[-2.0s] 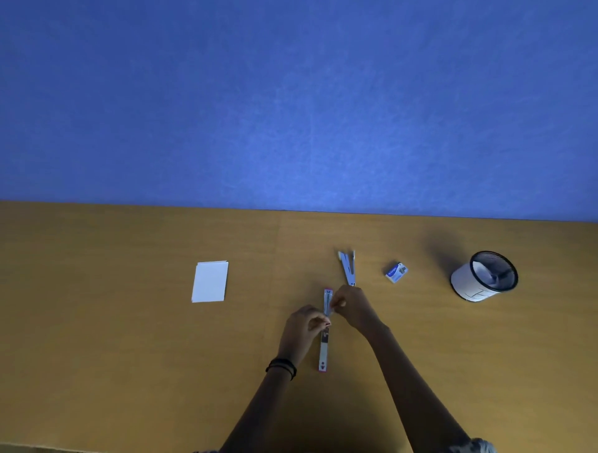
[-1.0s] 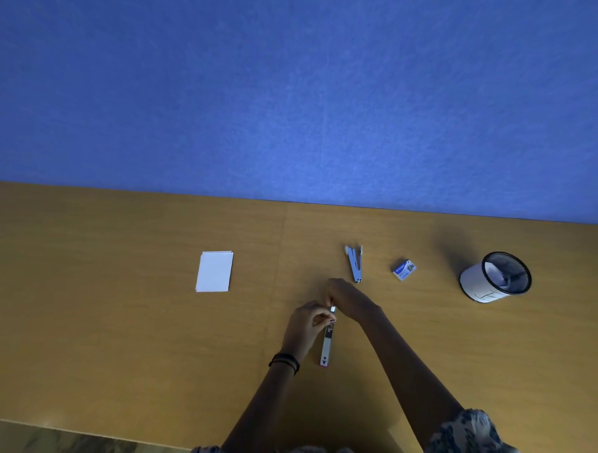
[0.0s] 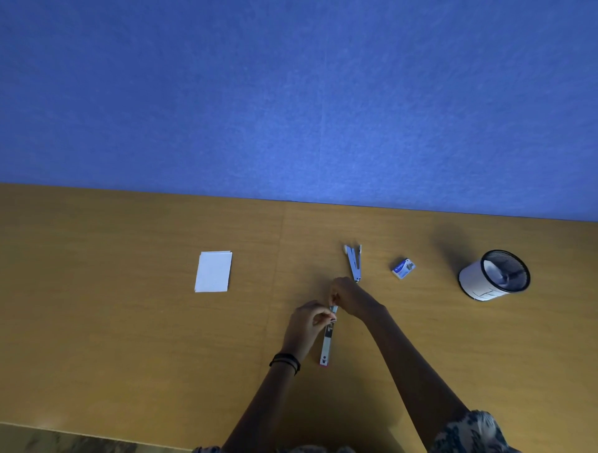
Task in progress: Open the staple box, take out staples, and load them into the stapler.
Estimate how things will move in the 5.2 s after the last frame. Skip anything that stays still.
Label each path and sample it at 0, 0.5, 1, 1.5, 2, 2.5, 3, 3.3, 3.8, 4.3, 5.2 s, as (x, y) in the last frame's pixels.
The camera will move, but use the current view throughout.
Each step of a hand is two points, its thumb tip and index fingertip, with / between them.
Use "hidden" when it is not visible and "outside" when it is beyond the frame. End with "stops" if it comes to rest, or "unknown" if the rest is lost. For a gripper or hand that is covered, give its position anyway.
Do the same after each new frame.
left hand: (333, 316)/(334, 315) (333, 318)/(335, 314) (332, 318)/(334, 314) (333, 317)/(335, 314) (332, 317)/(334, 314) (332, 317)/(334, 315) (328, 312)/(333, 312) (330, 314)/(332, 311) (331, 304)/(334, 302) (324, 300)/(326, 298) (330, 295)/(330, 311)
right hand: (334, 299)/(332, 302) (335, 296)/(331, 301) (334, 299)/(330, 302) (333, 301)/(330, 303) (333, 300)/(330, 304) (333, 297)/(332, 297) (350, 303)/(342, 300) (339, 314)/(332, 313) (339, 316)/(337, 308) (329, 309)/(326, 304) (328, 298)/(329, 297)

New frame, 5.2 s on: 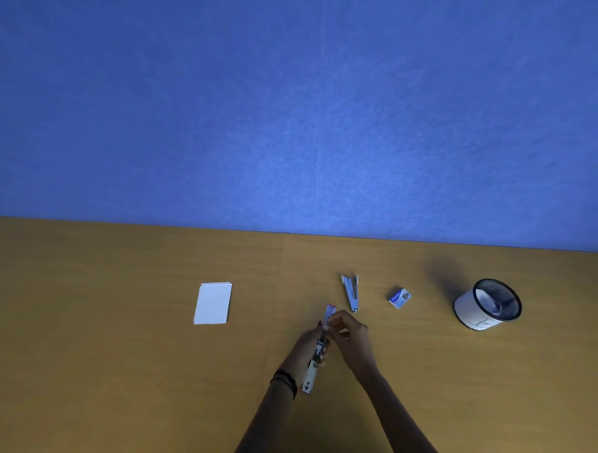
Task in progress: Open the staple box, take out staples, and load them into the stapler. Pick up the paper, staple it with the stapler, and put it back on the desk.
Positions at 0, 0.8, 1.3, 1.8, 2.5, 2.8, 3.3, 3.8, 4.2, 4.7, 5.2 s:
pink-tipped metal stapler: (319, 350) (318, 323) (317, 323) (358, 331) (392, 349) (403, 348) (406, 355) (370, 373) (333, 340) (338, 339) (326, 329)
left hand: (329, 326)/(329, 342) (317, 301)/(327, 306) (313, 310)/(330, 318) (357, 335)/(372, 346) (394, 353)/(395, 347) (410, 371)/(400, 338) (411, 380)/(393, 357) (260, 371)/(261, 372) (215, 322)/(200, 313) (219, 295)/(199, 289) (220, 294)/(202, 290)
right hand: (326, 329)/(327, 327) (351, 334)/(333, 316) (339, 352)/(332, 340) (369, 317)/(358, 309) (420, 315)/(370, 322) (426, 322)/(391, 329) (420, 330)/(393, 336) (362, 338)/(355, 349) (324, 324)/(322, 333) (322, 338)/(325, 338) (308, 328)/(314, 324)

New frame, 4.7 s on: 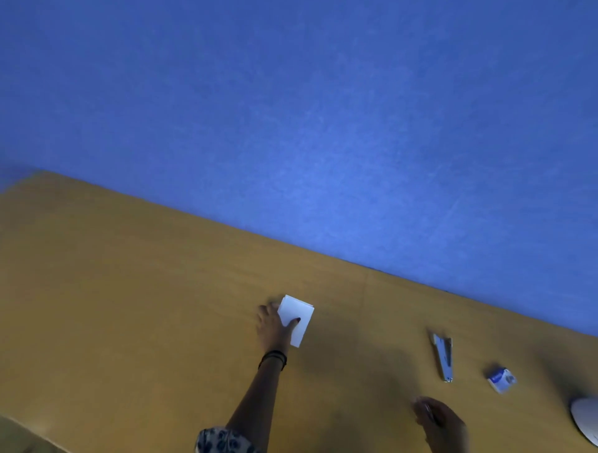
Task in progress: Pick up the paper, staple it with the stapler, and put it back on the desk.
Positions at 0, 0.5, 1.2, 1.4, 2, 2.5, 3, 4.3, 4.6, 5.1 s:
pink-tipped metal stapler: (432, 413) (422, 398) (409, 395) (417, 397) (453, 417) (463, 429) outside (447, 438) (443, 439) (455, 436)
small white paper sheet: (295, 319) (295, 319) (345, 337) (361, 349) (402, 382) (413, 391) (416, 396) (420, 394) (422, 399) (415, 397)
left hand: (298, 320)/(277, 308) (298, 319)/(279, 309) (335, 316)/(321, 332) (351, 326)/(337, 343) (391, 354)/(377, 375) (400, 365)/(386, 386) (404, 366)/(388, 387) (424, 366)/(407, 379) (428, 372)/(414, 383) (410, 386)/(414, 374)
right hand: (411, 405)/(415, 406) (399, 390)/(407, 388) (390, 397)/(405, 383) (398, 394)/(419, 384) (433, 406)/(451, 407) (444, 415)/(459, 419) (452, 421)/(459, 423) (438, 401)/(413, 400) (431, 403)/(411, 398) (447, 398)/(425, 401)

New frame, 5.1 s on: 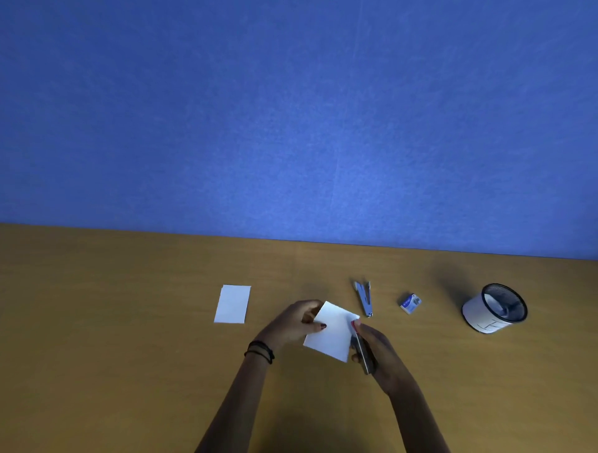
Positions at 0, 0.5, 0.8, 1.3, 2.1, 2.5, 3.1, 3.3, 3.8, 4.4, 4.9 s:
pink-tipped metal stapler: (362, 349) (362, 350) (358, 357) (351, 352) (351, 345) (353, 346) (353, 345) (351, 346) (345, 336) (321, 294) (314, 289)
small white paper sheet: (332, 331) (329, 328) (328, 309) (338, 314) (345, 324) (346, 326) (348, 326) (333, 319) (291, 314) (274, 309) (285, 305)
left hand: (325, 323)/(330, 313) (299, 321)/(330, 322) (303, 315)/(333, 303) (329, 312)/(338, 308) (339, 320)/(346, 317) (338, 318)/(349, 312) (336, 320)/(346, 314) (323, 316)/(332, 310) (286, 312)/(289, 309) (268, 309)/(273, 304) (274, 305)/(281, 297)
right hand: (351, 322)/(339, 331) (356, 321)/(344, 333) (352, 331)/(339, 335) (348, 326)/(333, 334) (347, 317)/(334, 326) (344, 318)/(336, 324) (347, 320)/(336, 328) (346, 320)/(335, 334) (334, 326)/(337, 332) (314, 291)/(322, 287) (306, 280)/(305, 280)

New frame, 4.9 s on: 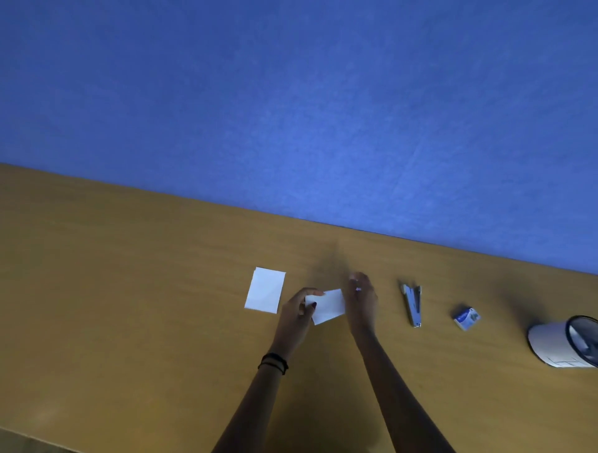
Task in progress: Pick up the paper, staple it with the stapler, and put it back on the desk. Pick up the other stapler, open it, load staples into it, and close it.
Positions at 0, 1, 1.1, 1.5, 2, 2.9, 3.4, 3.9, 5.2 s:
grey-tipped metal stapler: (413, 305) (413, 305) (413, 305) (413, 305) (413, 305) (413, 305) (413, 305) (408, 299) (387, 360)
small white paper sheet: (326, 305) (468, 368) (479, 370) (509, 388) outside (597, 360) (586, 337) stops
left hand: (313, 304)/(322, 295) (456, 391)/(470, 375) (468, 392)/(480, 385) (507, 386)/(516, 404) (514, 418)/(526, 397) (380, 366)/(384, 358) (347, 352)/(353, 332) (339, 328)/(345, 312) (387, 333)/(392, 319)
right hand: (351, 279)/(350, 277) (477, 371)/(477, 352) (491, 374)/(481, 353) (521, 378)/(488, 369) outside (589, 337)/(592, 330) (430, 333)/(428, 309) (410, 309)/(409, 286) (390, 342)/(389, 335)

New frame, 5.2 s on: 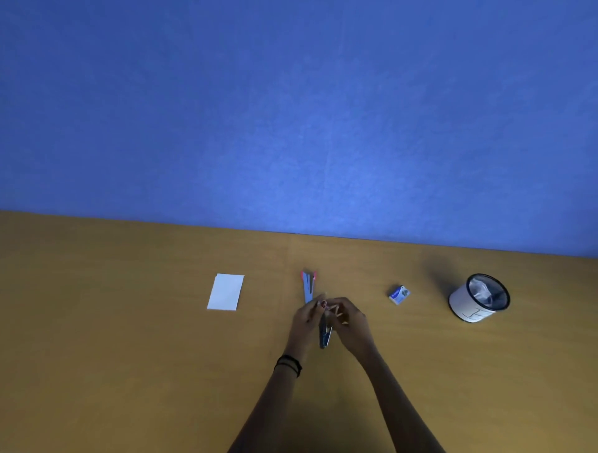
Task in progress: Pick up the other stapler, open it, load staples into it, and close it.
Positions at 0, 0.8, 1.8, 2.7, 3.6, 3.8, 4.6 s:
grey-tipped metal stapler: (325, 328) (327, 320) (316, 314) (349, 329) (354, 342) stops
left hand: (322, 303)/(327, 294) (329, 303)/(332, 301) (305, 277)/(315, 278) (336, 324)/(352, 345) (359, 322)/(366, 341) (360, 321)/(365, 340) (354, 321)/(365, 335)
right hand: (327, 312)/(326, 307) (331, 314)/(329, 315) (340, 306)/(340, 306) (387, 307)/(383, 303) (370, 300)/(367, 286) (367, 302)/(367, 283) (361, 321)/(372, 286)

